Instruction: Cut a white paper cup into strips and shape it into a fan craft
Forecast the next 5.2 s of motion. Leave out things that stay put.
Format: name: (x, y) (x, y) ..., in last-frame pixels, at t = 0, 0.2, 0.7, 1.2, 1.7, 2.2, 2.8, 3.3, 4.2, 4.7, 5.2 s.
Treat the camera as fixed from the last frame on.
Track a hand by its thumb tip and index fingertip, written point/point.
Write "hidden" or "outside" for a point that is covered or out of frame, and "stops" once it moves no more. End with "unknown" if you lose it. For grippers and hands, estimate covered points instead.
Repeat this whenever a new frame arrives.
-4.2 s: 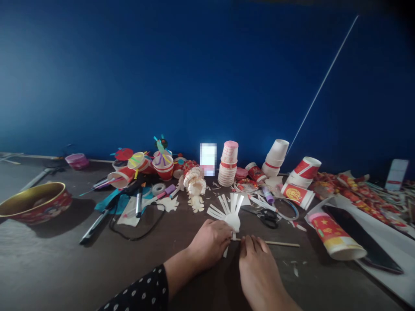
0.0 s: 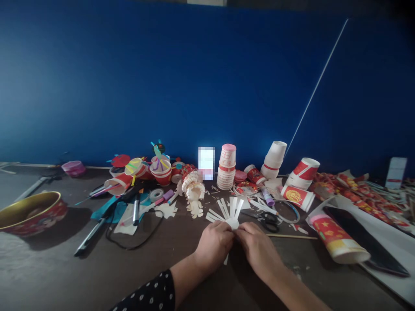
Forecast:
thin wooden stick: (274, 235) (274, 235) (274, 235) (275, 235) (275, 235) (275, 235) (275, 235) (283, 236) (275, 234) (264, 248) (263, 247)
left hand: (232, 238)/(230, 243) (232, 239)/(230, 244) (233, 236)/(231, 242) (232, 237)/(232, 244) (232, 237)/(232, 243) (232, 235)/(231, 244) (233, 233)/(230, 244) (235, 236)/(233, 238) (237, 258)/(232, 258) (235, 258)/(232, 252) (233, 256)/(234, 257)
right hand: (238, 232)/(234, 241) (239, 234)/(236, 244) (243, 235)/(234, 235) (240, 233)/(239, 243) (243, 234)/(235, 236) (242, 233)/(237, 241) (240, 234)/(236, 242) (255, 223)/(249, 222) (257, 230)/(255, 236) (245, 246)/(244, 254) (245, 248)/(243, 255)

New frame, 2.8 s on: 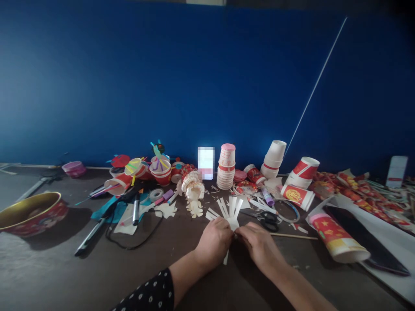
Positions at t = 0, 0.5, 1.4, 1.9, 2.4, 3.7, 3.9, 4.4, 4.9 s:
white paper cup cut into strips: (231, 221) (230, 222) (227, 219) (226, 219) (227, 219) (224, 218) stops
thin wooden stick: (275, 234) (283, 235) (274, 233) (264, 247) (263, 247) (264, 249) (263, 249) (259, 237) (259, 239)
left hand: (233, 233)/(230, 243) (235, 235)/(232, 238) (236, 257)/(231, 257) (235, 257)/(232, 252) (233, 255)/(233, 257) (226, 251)/(230, 256) (227, 249)/(230, 254) (233, 256)/(233, 254) (229, 247)/(231, 255)
right hand: (240, 233)/(236, 241) (255, 223)/(249, 222) (257, 229)/(255, 236) (245, 245)/(244, 253) (244, 247)/(243, 254) (237, 250)/(238, 259) (239, 248)/(239, 255) (241, 241)/(240, 251) (240, 250)/(240, 258)

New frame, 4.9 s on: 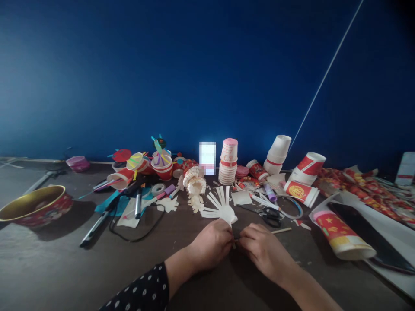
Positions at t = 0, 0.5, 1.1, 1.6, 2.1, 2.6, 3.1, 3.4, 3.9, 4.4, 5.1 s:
thin wooden stick: (261, 235) (261, 239) (260, 242) (261, 239) (263, 243) (264, 244) (262, 243) stops
right hand: (241, 245)/(241, 253) (237, 248)/(236, 253) (237, 246)/(236, 251) (238, 241)/(236, 248) (238, 238)/(238, 246) (237, 238)/(237, 245) (240, 245)/(237, 251) (238, 246)/(234, 252) (238, 246)/(234, 252) (240, 246)/(234, 252) (244, 246)/(233, 247)

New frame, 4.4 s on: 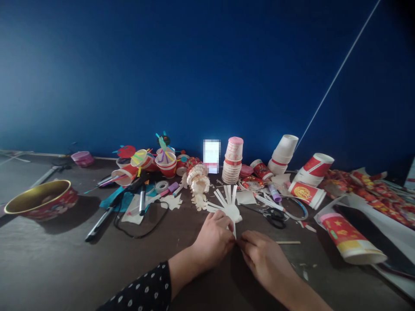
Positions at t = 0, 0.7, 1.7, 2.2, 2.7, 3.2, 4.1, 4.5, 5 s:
left hand: (233, 242)/(231, 245) (234, 240)/(233, 245) (231, 239)/(234, 243) (232, 240)/(233, 246) (231, 241)/(234, 245) (228, 243)/(234, 237) (233, 241)/(231, 246) stops
right hand: (244, 246)/(238, 251) (248, 245)/(236, 247) (241, 238)/(238, 245) (243, 242)/(239, 249) (244, 246)/(239, 252) (244, 249)/(237, 251) (243, 244)/(235, 243) (257, 247)/(236, 233) (259, 252)/(245, 240)

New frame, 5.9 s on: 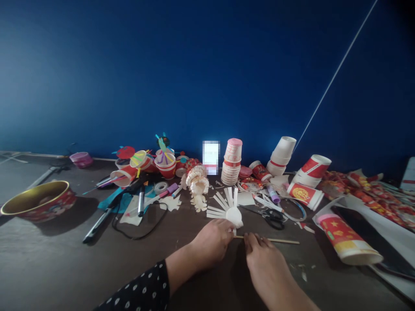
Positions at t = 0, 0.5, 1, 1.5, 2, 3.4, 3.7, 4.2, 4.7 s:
left hand: (228, 239)/(235, 239) (228, 235)/(230, 236) (232, 234)/(226, 239) (232, 235)/(225, 238) (232, 234)/(224, 239) (231, 234)/(227, 238) (230, 236)/(228, 235) (231, 235)/(229, 234) (235, 227)/(232, 230)
right hand: (256, 248)/(245, 241) (255, 249)/(244, 240) (254, 249)/(242, 240) (238, 254)/(244, 235) (226, 259)/(244, 232) (227, 257)/(243, 227) (228, 254)/(243, 224) (230, 250)/(242, 222) (231, 249)/(240, 222)

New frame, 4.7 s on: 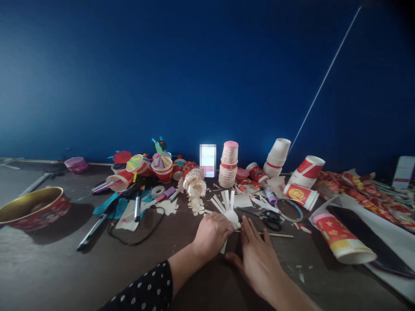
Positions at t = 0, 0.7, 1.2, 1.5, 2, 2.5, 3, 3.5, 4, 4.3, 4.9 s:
thin wooden stick: (262, 233) (262, 234) (261, 231) (265, 236) (277, 234) stops
right hand: (228, 252)/(238, 225) (228, 250)/(238, 223) (245, 234)/(240, 227) (246, 229)/(244, 237) (257, 225)/(248, 220) (239, 228)/(232, 228) (241, 228)/(230, 223) (237, 226)/(232, 231) (237, 226)/(233, 231) (237, 225)/(234, 232) (239, 227)/(231, 226)

